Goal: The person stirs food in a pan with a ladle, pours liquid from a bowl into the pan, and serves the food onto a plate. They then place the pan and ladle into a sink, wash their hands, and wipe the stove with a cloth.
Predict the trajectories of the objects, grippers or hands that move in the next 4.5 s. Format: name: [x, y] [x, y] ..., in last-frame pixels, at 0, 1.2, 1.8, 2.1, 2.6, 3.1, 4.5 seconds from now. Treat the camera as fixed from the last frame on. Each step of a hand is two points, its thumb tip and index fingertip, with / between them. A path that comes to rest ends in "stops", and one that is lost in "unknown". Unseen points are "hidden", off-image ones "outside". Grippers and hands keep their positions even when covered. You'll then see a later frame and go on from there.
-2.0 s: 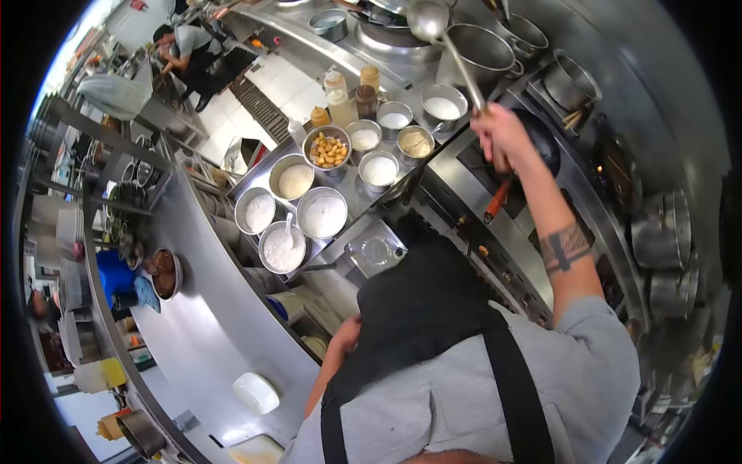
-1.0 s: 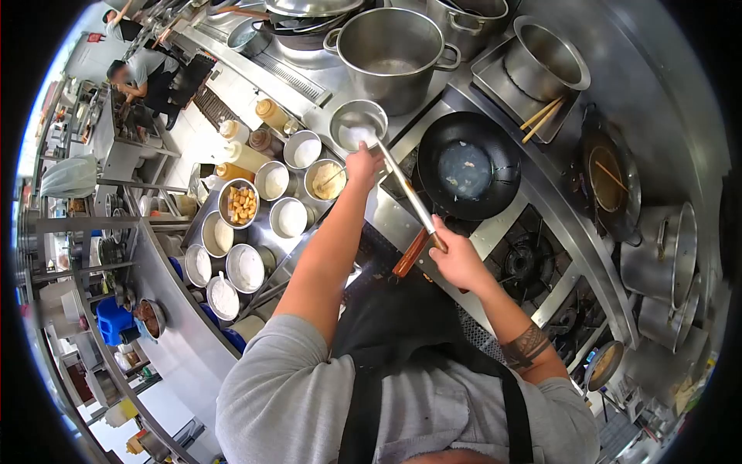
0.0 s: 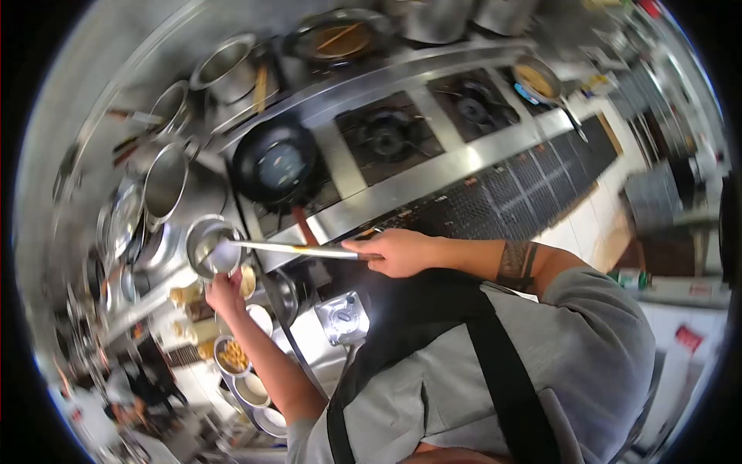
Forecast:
long-handled steel ladle: [284, 247] [582, 167] [574, 126] [577, 114] [583, 110] [581, 116] [572, 122]
small steel bowl of white liquid: [215, 247] [539, 140] [531, 131] stops
frying pan with black handle: [537, 80] [537, 80] [537, 80] [538, 77] [537, 80] [548, 79] [557, 80]
left hand: [221, 268]/[223, 272] [536, 148]/[532, 147] [574, 151]/[564, 150] [573, 113]/[573, 120] [573, 120]/[569, 125] [575, 118]/[574, 124] [546, 140]/[543, 140]
right hand: [373, 260]/[343, 239] [605, 210]/[602, 198] [614, 149]/[604, 138] [610, 127]/[600, 119] [606, 121]/[598, 116] [608, 129]/[598, 120] [609, 127]/[598, 118]

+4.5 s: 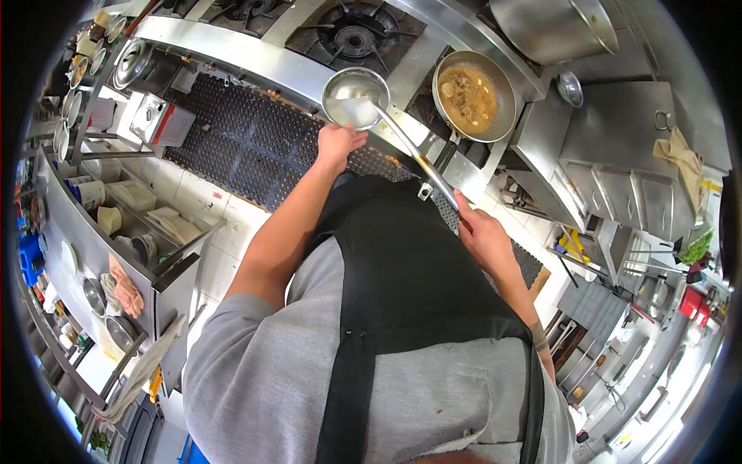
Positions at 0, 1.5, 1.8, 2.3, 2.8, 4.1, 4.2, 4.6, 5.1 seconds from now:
long-handled steel ladle: [401, 135] [408, 146] [405, 134] [406, 153] [410, 158] [411, 144] [409, 145] [410, 145] [412, 151]
left hand: [351, 120]/[355, 121] [339, 115]/[343, 121] [339, 116]/[343, 122] [341, 114]/[345, 118] [341, 113]/[343, 117] [357, 127]/[363, 139] [358, 126]/[363, 135] stops
right hand: [466, 226]/[461, 189] [466, 242]/[464, 204] [461, 222]/[460, 187] [462, 240]/[460, 203] [462, 249]/[458, 210] [461, 235]/[465, 199] [456, 234]/[459, 199] [467, 242]/[467, 204] [468, 250]/[467, 213]

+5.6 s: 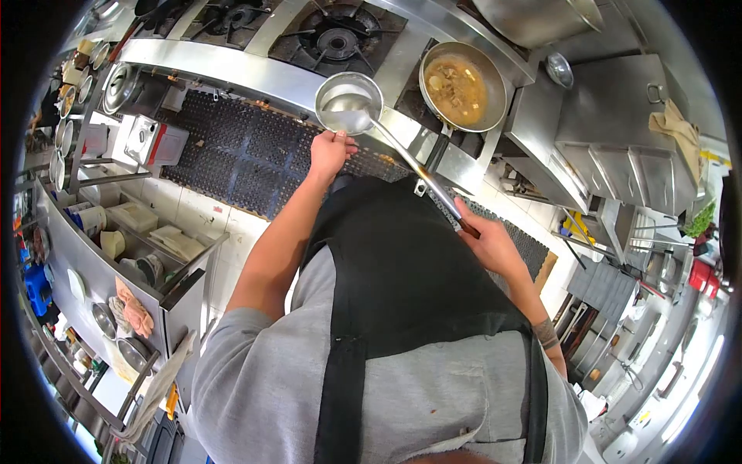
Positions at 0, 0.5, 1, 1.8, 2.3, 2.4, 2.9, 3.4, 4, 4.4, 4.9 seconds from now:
long-handled steel ladle: [400, 148] [407, 131] [401, 151] [398, 140] [403, 149] [403, 149] [407, 128] [403, 138] [406, 144] [405, 150] [404, 136]

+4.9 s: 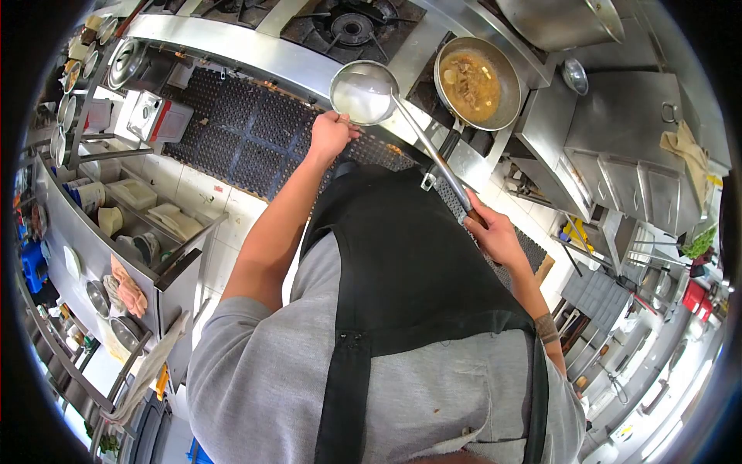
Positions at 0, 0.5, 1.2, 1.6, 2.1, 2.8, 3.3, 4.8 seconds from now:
long-handled steel ladle: [415, 129] [418, 137] [435, 133] [466, 128] [518, 148] [534, 149] [524, 142] [522, 157]
small steel bowl of white liquid: [364, 93] [362, 96] [368, 99] [386, 80] [392, 91] [385, 99] stops
left hand: [347, 111]/[354, 120] [347, 111]/[353, 120] [350, 110]/[352, 117] [368, 94]/[368, 103] [371, 104]/[372, 112] [330, 143]/[329, 158] [306, 179]/[298, 192] [304, 192]/[303, 189]
right hand: [468, 218]/[469, 187] [475, 220]/[465, 197] [490, 234]/[480, 208] [506, 229]/[493, 209] [529, 224]/[520, 208] [540, 217]/[532, 201] [535, 211]/[526, 195] [526, 219]/[528, 203]

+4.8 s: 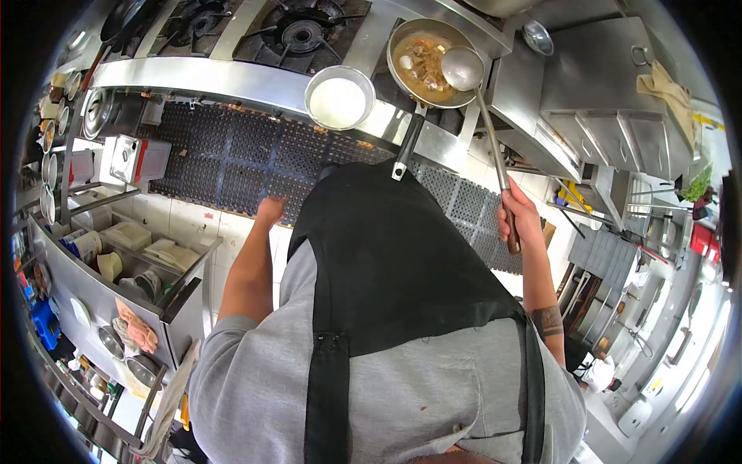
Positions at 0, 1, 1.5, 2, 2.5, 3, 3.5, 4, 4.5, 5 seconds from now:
long-handled steel ladle: [489, 128] [462, 116] [460, 121] [455, 116] [450, 104] [435, 69] [411, 46] [416, 60] [459, 111] [457, 105]
small steel bowl of white liquid: [340, 97] [340, 97] [340, 97] [340, 99] [252, 100] [70, 71] hidden [84, 49] stops
left hand: [285, 204]/[284, 201] [285, 190]/[283, 201] [303, 158]/[305, 169] [321, 115]/[320, 117] [234, 123]/[238, 125] [62, 93]/[65, 95] unknown
right hand: [505, 190]/[505, 173] [481, 182]/[485, 162] [478, 188]/[480, 170] [469, 188]/[472, 168] [466, 166]/[464, 151] [439, 129]/[443, 121] [403, 88]/[411, 88] [386, 110]/[417, 107] [457, 179]/[469, 166] [477, 187]/[486, 166]

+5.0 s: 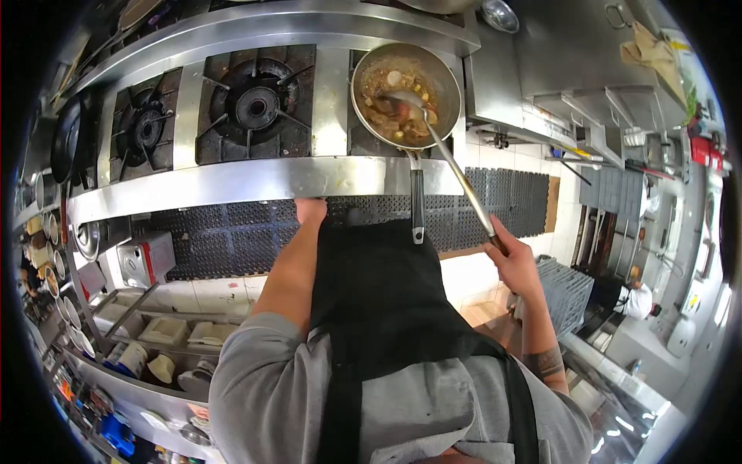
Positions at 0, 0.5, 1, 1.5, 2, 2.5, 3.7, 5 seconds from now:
long-handled steel ladle: [449, 157] [452, 147] [465, 137] [345, 212] [244, 371] [185, 380] [131, 362] [127, 450]
frying pan with black handle: [406, 96] [406, 96] [401, 101] [255, 213] [195, 323] [183, 355] [137, 347] [159, 425]
left hand: [323, 189]/[312, 183] [336, 195]/[332, 202] [422, 194]/[412, 200] [334, 304]/[329, 304] [273, 368]/[273, 365] [250, 383]/[254, 380] [166, 366]/[174, 368] [164, 421]/[174, 421]
right hand: [488, 244]/[492, 215] [510, 210]/[507, 182] [512, 192]/[507, 166] [441, 239]/[421, 215] [333, 370]/[301, 353] [222, 360]/[196, 359] [119, 356]/[124, 344] [100, 433]/[113, 439]

